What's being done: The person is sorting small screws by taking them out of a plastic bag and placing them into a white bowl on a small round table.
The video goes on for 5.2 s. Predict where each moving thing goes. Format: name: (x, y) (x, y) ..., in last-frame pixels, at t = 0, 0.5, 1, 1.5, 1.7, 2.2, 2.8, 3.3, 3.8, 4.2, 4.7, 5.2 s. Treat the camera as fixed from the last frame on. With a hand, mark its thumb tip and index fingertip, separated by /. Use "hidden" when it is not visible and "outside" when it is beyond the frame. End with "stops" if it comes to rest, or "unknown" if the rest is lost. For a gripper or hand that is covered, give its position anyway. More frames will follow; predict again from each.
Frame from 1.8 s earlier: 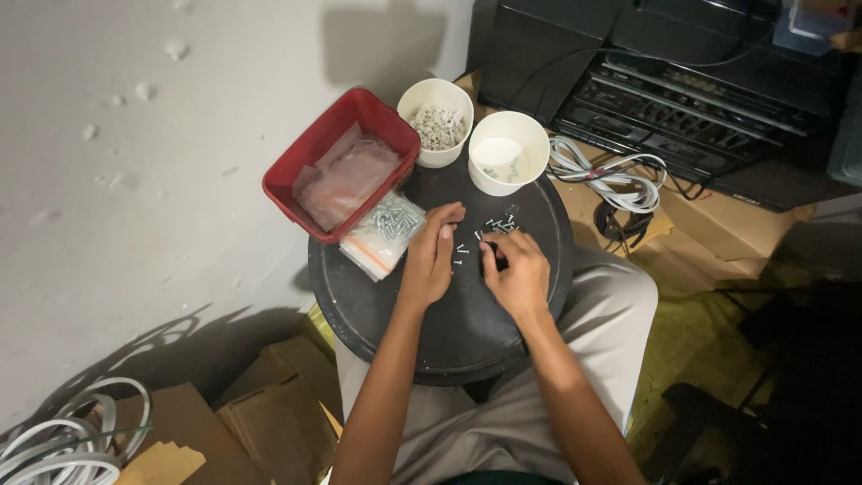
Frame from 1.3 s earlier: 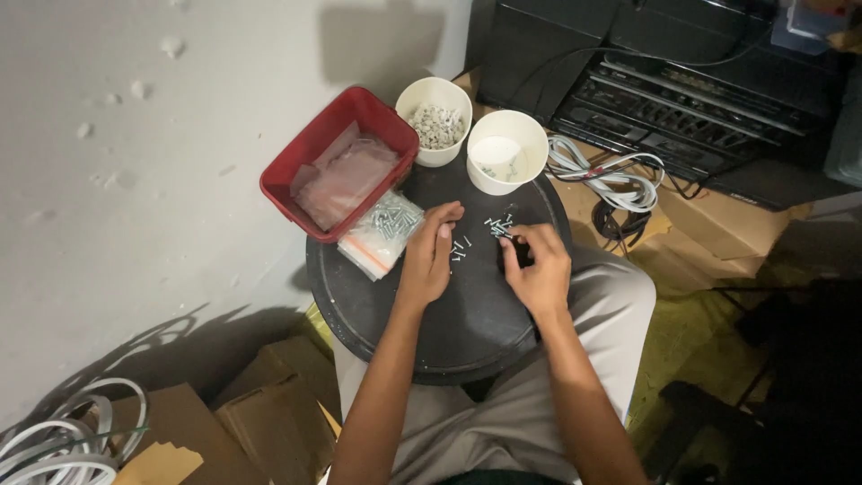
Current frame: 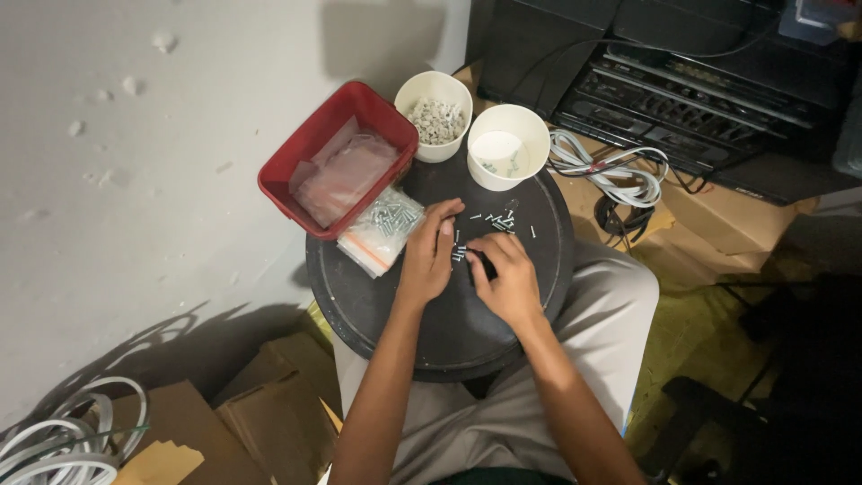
pile of small silver screws: (493, 225) (498, 223) (498, 223) (494, 227) (492, 229) (480, 239) (467, 246) (472, 244) (475, 242) (475, 242) (475, 242) (459, 250)
right hand: (469, 253)/(466, 248) (531, 227)/(534, 218) (544, 211)/(540, 207) (509, 237)/(510, 238) (502, 244)/(505, 239) (485, 258)/(480, 256) (475, 246)/(472, 245) (496, 235)/(497, 226) (513, 229)/(509, 221) (502, 232)/(496, 227) (502, 234)/(481, 216) (446, 272)/(450, 230)

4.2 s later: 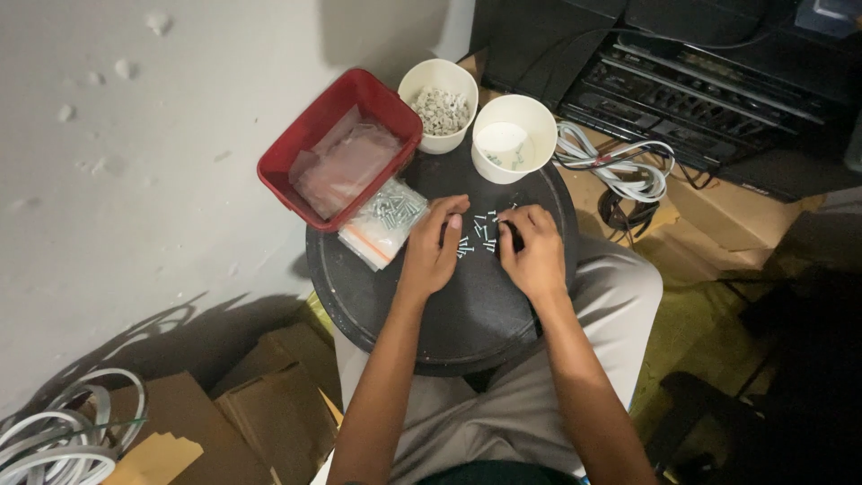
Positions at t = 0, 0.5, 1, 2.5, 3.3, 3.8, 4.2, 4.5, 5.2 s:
pile of small silver screws: (478, 234) (479, 235) (462, 243) (477, 227) (483, 223) hidden hidden hidden (491, 225)
left hand: (455, 214)/(466, 197) (450, 213)/(466, 194) (438, 225)/(452, 182) (447, 219)/(437, 175) (446, 217)/(440, 176) (446, 216)/(441, 175) (444, 216)/(441, 176) (445, 216)/(442, 176) (456, 228)/(452, 186)
right hand: (506, 225)/(500, 219) (506, 227)/(485, 209) (449, 264)/(453, 222) (464, 225)/(466, 225) (463, 231)/(482, 206) (464, 226)/(460, 205) (468, 232)/(468, 202) (464, 224)/(463, 218) (479, 219)/(477, 215)

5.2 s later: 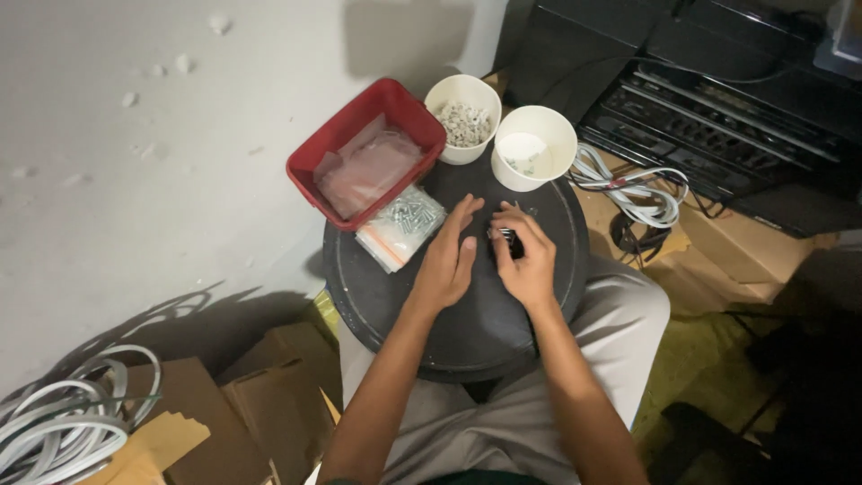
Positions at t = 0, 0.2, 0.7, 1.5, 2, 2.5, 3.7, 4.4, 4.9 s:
small clear zip bag: hidden hidden (365, 173) (368, 159) (443, 160) (469, 247) (479, 264) (472, 247) (476, 251)
left hand: (471, 237)/(470, 196) (474, 243)/(465, 197) (347, 177)/(353, 170) (319, 166)/(339, 165) (466, 208)/(462, 205) (481, 269)/(484, 271) (496, 290)/(485, 236) (487, 266)/(473, 223) (497, 273)/(481, 225)
right hand: (494, 230)/(492, 226) (494, 224)/(490, 221) (373, 148)/(357, 145) (392, 141)/(383, 137) (474, 195)/(479, 179) (503, 272)/(491, 275) (531, 275)/(528, 262) (517, 249)/(511, 247) (520, 253)/(511, 248)

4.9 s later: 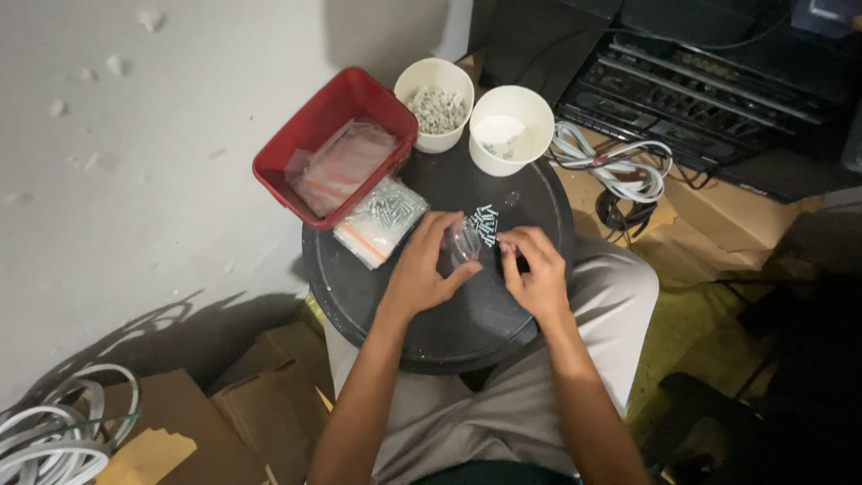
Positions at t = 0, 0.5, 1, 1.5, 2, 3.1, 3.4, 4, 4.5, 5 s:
small clear zip bag: (461, 242) (462, 241) (463, 248) (462, 247) (452, 250) (452, 243) (441, 243) (447, 239) (436, 243) (453, 241)
left hand: (482, 263)/(464, 216) (483, 261)/(462, 212) (490, 271)/(469, 217) (485, 266)/(470, 216) (471, 272)/(456, 217) (464, 264)/(458, 209) (437, 268)/(446, 205) (446, 259)/(452, 206) (404, 253)/(451, 213) (466, 257)/(459, 213)
right hand: (505, 241)/(496, 237) (493, 250)/(486, 245) (509, 242)/(517, 263) (504, 245)/(502, 256) (492, 247)/(488, 245) (490, 245)/(492, 245) (490, 247)/(494, 245) (488, 248)/(493, 247) (494, 248)/(497, 249) (504, 241)/(504, 245)

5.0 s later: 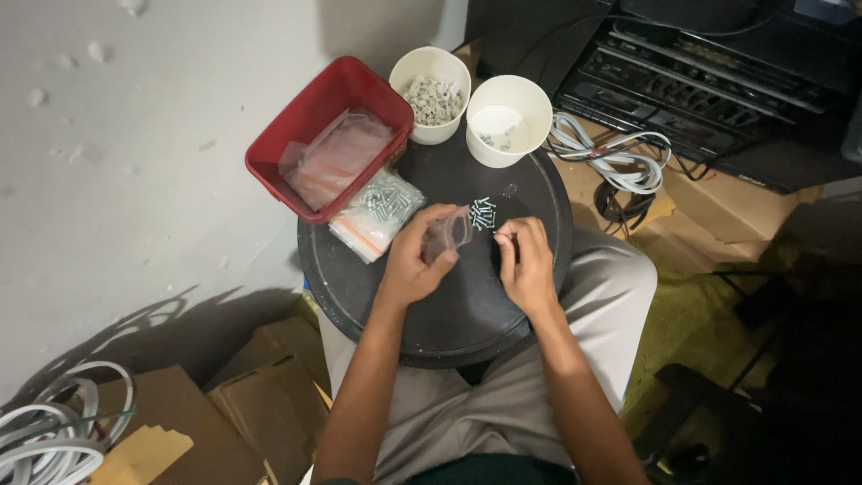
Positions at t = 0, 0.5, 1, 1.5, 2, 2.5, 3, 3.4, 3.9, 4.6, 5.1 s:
left hand: (462, 250)/(455, 205) (477, 256)/(451, 192) (462, 243)/(449, 198) (477, 254)/(457, 201) (470, 247)/(456, 196) (466, 245)/(450, 195) (484, 256)/(460, 199) (471, 248)/(456, 199) (430, 246)/(436, 191) (446, 240)/(442, 192) (484, 261)/(464, 205)
right hand: (500, 234)/(500, 237) (499, 229)/(497, 225) (490, 232)/(489, 230) (495, 229)/(495, 229) (487, 228)/(488, 227) (484, 238)/(483, 238) (497, 232)/(493, 231) (508, 226)/(503, 222) (485, 231)/(482, 224) (478, 237)/(481, 239) (498, 235)/(489, 235)

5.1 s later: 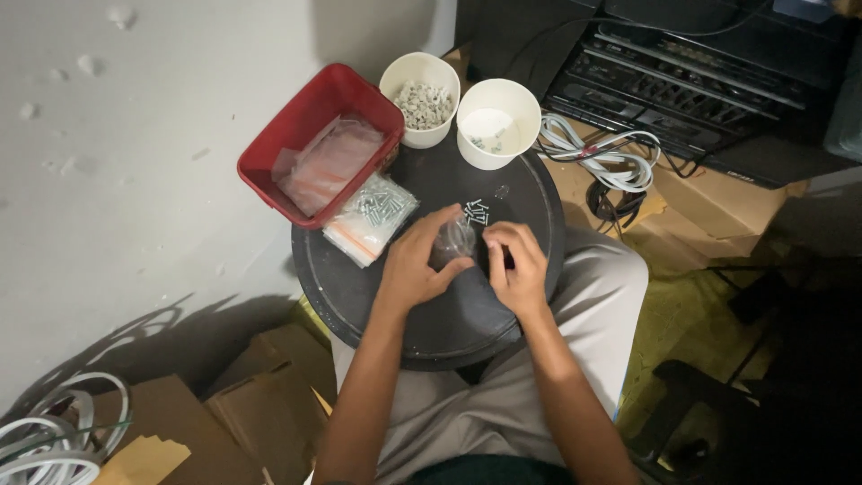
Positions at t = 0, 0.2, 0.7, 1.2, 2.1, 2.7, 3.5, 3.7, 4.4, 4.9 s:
small clear zip bag: (454, 241) (436, 236) (422, 229) (428, 228) (451, 242) (443, 236) (455, 243) (447, 238) (444, 237) (455, 243)
left hand: (478, 264)/(458, 209) (440, 251)/(440, 199) (413, 250)/(428, 194) (424, 248)/(433, 196) (472, 262)/(456, 207) (461, 250)/(447, 202) (480, 266)/(462, 213) (468, 255)/(450, 203) (461, 249)/(447, 201) (478, 265)/(461, 214)
right hand: (492, 238)/(483, 238) (484, 232)/(482, 222) (467, 243)/(470, 242) (472, 240)/(477, 241) (510, 231)/(508, 228) (481, 241)/(474, 246) (487, 240)/(477, 243) (492, 231)/(490, 224) (479, 235)/(481, 233) (483, 241)/(479, 233)

